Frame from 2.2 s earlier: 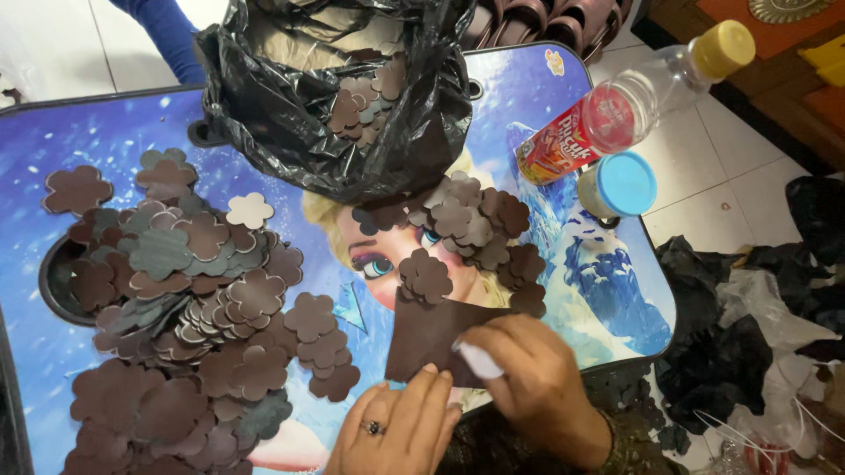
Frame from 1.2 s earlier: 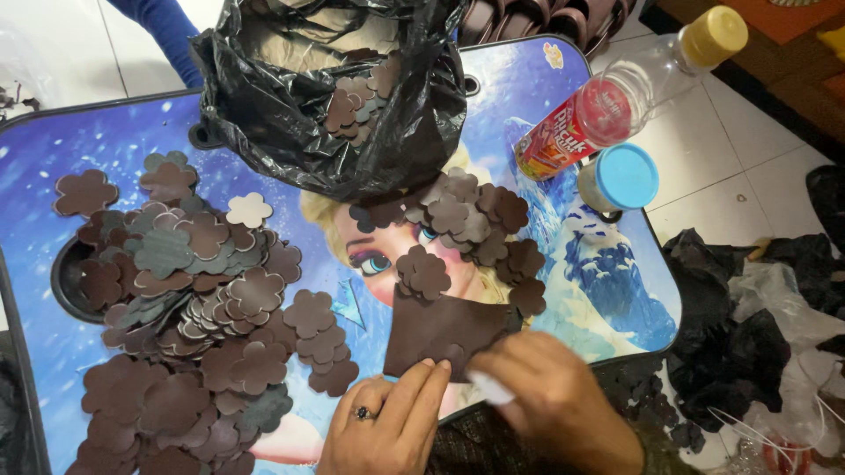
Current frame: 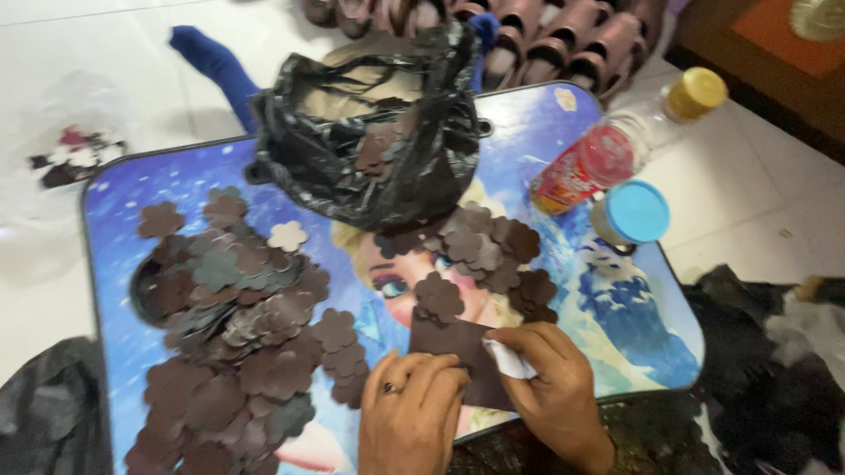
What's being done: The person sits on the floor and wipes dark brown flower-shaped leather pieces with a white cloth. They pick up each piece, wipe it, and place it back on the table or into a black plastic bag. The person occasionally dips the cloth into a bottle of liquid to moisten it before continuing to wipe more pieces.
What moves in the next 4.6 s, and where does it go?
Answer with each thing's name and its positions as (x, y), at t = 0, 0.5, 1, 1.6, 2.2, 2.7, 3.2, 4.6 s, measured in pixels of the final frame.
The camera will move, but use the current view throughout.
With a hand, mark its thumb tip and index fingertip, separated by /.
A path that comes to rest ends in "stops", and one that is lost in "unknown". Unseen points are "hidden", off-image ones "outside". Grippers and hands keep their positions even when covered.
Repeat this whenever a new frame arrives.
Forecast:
white cloth: (508, 359) (503, 355) (502, 354) (502, 359) (501, 355) (500, 354) (525, 340) (489, 400)
rectangular brown leather sheet: (465, 359) (455, 364) (468, 367) (462, 362) (470, 367) (452, 360) (465, 359) (478, 370)
brown leather flower piece: (446, 367) (255, 370) hidden hidden hidden hidden hidden hidden
brown leather flower piece: (438, 294) (438, 294) (441, 296) (445, 367) (456, 263) hidden hidden hidden
small stack of brown leather flowers: hidden hidden hidden hidden hidden (258, 306) (263, 301) (419, 364)
left hand: (462, 387)/(461, 372) (266, 395)/(255, 375) (451, 310)/(428, 274) (428, 401)/(430, 389) (459, 304)/(450, 256) (285, 319)/(247, 297) (251, 313)/(239, 308) (474, 400)/(463, 396)
right hand: (496, 354)/(496, 336) (492, 352)/(491, 334) (492, 351)/(491, 333) (492, 360)/(490, 334) (497, 357)/(494, 331) (489, 352)/(490, 328) (535, 339)/(527, 325) (507, 410)/(509, 389)

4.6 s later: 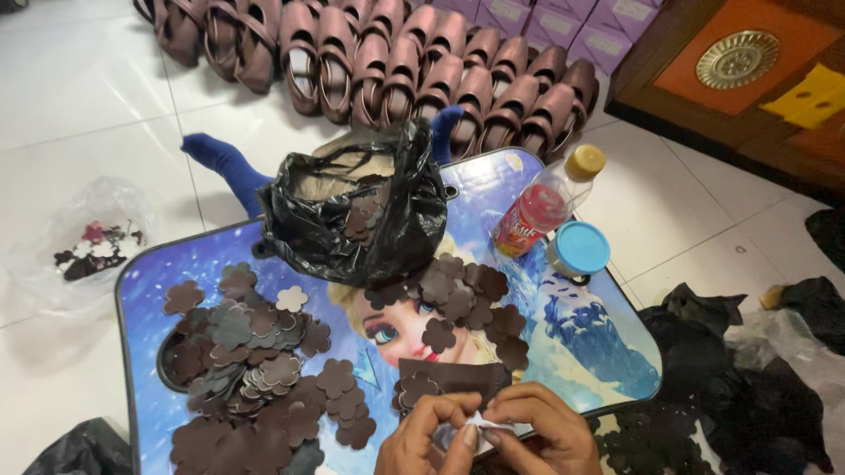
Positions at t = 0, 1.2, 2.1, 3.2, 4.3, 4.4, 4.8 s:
white cloth: (483, 427) outside outside (517, 444) (495, 411) (500, 401) (517, 357)
left hand: (469, 429)/(459, 426) outside/(460, 439) (461, 469)/(477, 444) (514, 399)/(534, 373) (501, 335)/(506, 311) (495, 331)/(496, 302) (490, 360)/(481, 336)
right hand: (500, 436)/(500, 416) outside outside (517, 459)/(507, 447) (501, 438)/(496, 415) (505, 421)/(494, 396) (529, 380)/(516, 373)

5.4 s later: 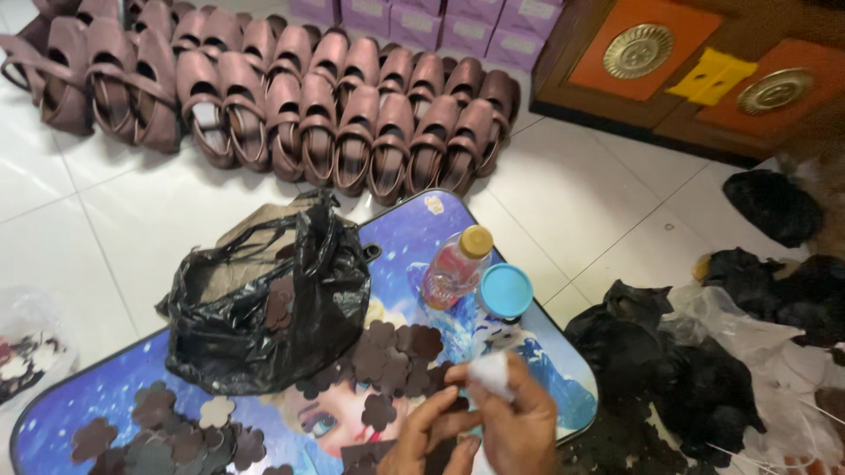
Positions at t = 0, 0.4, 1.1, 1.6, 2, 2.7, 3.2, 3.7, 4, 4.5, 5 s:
white cloth: (490, 375) (499, 237) (547, 236) (541, 280) (533, 225) (443, 393) (360, 460) (372, 453) (390, 463) (396, 473) outside
plastic bottle with red label and yellow cap: (454, 269) (453, 269) (465, 264) (496, 276) (464, 249) (453, 251) stops
rectangular brown leather sheet: (414, 469) (414, 469) (414, 469) (414, 469) (414, 469) (414, 469) (380, 471) (387, 470) (395, 451) stops
left hand: (469, 441)/(444, 400) (430, 463)/(424, 420) (328, 463)/(312, 430) (254, 474)/(227, 450) outside outside outside outside outside outside outside
right hand: (474, 383)/(471, 365) (496, 255)/(492, 230) (536, 218)/(543, 215) (553, 246)/(524, 240) (500, 225)/(523, 219) (452, 406)/(436, 391) outside/(354, 459) (395, 470)/(368, 451) (407, 471)/(387, 457) outside/(393, 474) outside

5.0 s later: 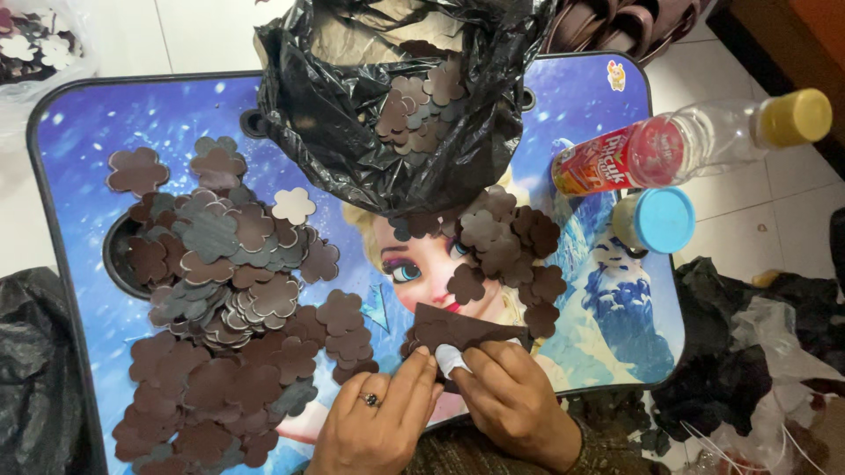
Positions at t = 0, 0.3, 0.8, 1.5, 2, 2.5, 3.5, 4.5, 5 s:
white cloth: (450, 359) (458, 374) (461, 374) (464, 354) (429, 337) (447, 307) (430, 353) (490, 334) (489, 333)
rectangular brown leather sheet: (465, 338) (463, 339) (464, 341) (454, 340) (447, 354) (456, 353) (469, 342) (469, 358) (467, 359)
small stack of brown leather flowers: (425, 340) (426, 340) (427, 340) (426, 346) (423, 355) (429, 342) (416, 352) (440, 358) (438, 362)
left hand: (433, 385)/(422, 357) (425, 383)/(422, 357) (407, 394)/(422, 357) (436, 396)/(429, 357) (429, 399)/(425, 357) (434, 395)/(437, 352) (429, 323)/(424, 285) (445, 345)/(434, 311) (447, 345)/(434, 323)
right hand: (463, 381)/(453, 362) (470, 388)/(460, 373) (473, 395)/(464, 376) (479, 373)/(462, 348) (449, 369)/(431, 336) (468, 320)/(445, 299) (448, 383)/(433, 355) (492, 345)/(488, 328) (489, 340)/(484, 325)

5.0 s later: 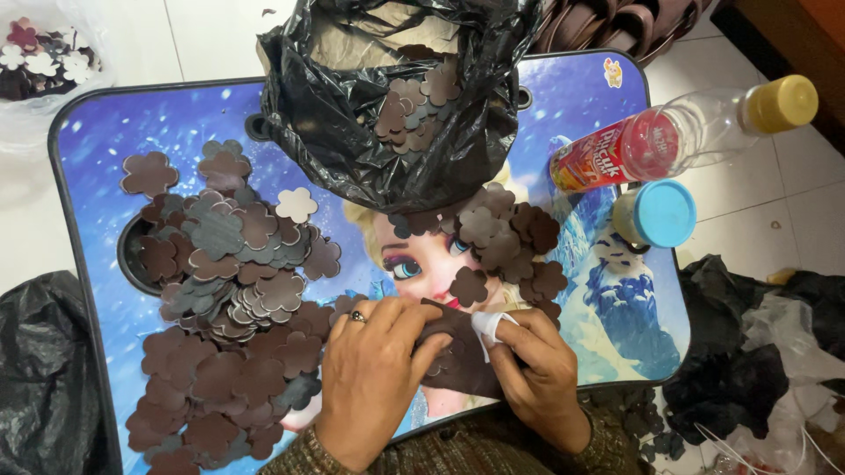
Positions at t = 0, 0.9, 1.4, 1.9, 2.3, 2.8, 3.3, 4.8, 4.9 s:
white cloth: (488, 329) (456, 350) (453, 331) (451, 344) (460, 357) (469, 358) (465, 386) (465, 340) (472, 356)
rectangular brown leather sheet: (466, 354) (452, 337) (442, 345) (447, 336) (450, 339) (455, 339) (470, 341) (485, 328) (487, 331)
left hand: (445, 340)/(432, 318) (407, 397)/(411, 372) (429, 394)/(424, 362) (428, 391)/(425, 361) (426, 394)/(427, 359) (428, 393)/(430, 359) (421, 360)/(424, 332) (429, 342)/(438, 318) (430, 341)/(439, 317)
right hand: (489, 336)/(484, 320) (466, 362)/(456, 342) (468, 366)/(456, 328) (469, 380)/(456, 345) (480, 386)/(465, 360) (486, 390)/(471, 363) (479, 405)/(466, 389) (477, 371)/(467, 348) (485, 381)/(477, 360)

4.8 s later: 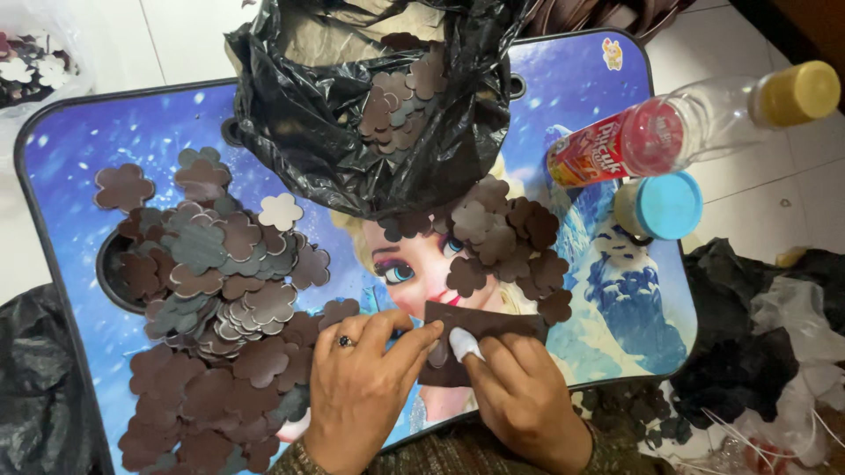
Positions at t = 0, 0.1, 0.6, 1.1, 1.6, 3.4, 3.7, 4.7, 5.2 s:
white cloth: (463, 343) (471, 359) (451, 378) (478, 372) (454, 361) (749, 202) (795, 199) (508, 321) (450, 339)
plastic bottle with red label and yellow cap: (669, 132) (669, 132) (669, 132) (669, 132) (669, 132) (646, 218) (637, 207) (681, 152) (681, 152)
rectangular brown leather sheet: (482, 335) (483, 338) (483, 340) (483, 340) (484, 337) (481, 344) (481, 344) (481, 344) (462, 336)
small stack of brown leather flowers: (440, 348) (441, 348) (445, 344) (446, 345) (444, 345) hidden hidden (451, 335) (435, 340)
right hand: (477, 373)/(465, 351) (485, 384)/(475, 363) (467, 403)/(457, 382) (481, 390)/(477, 375) (475, 390)/(464, 369) (797, 174)/(750, 159) (809, 193)/(774, 175) (536, 339)/(533, 329) (470, 377)/(452, 345)

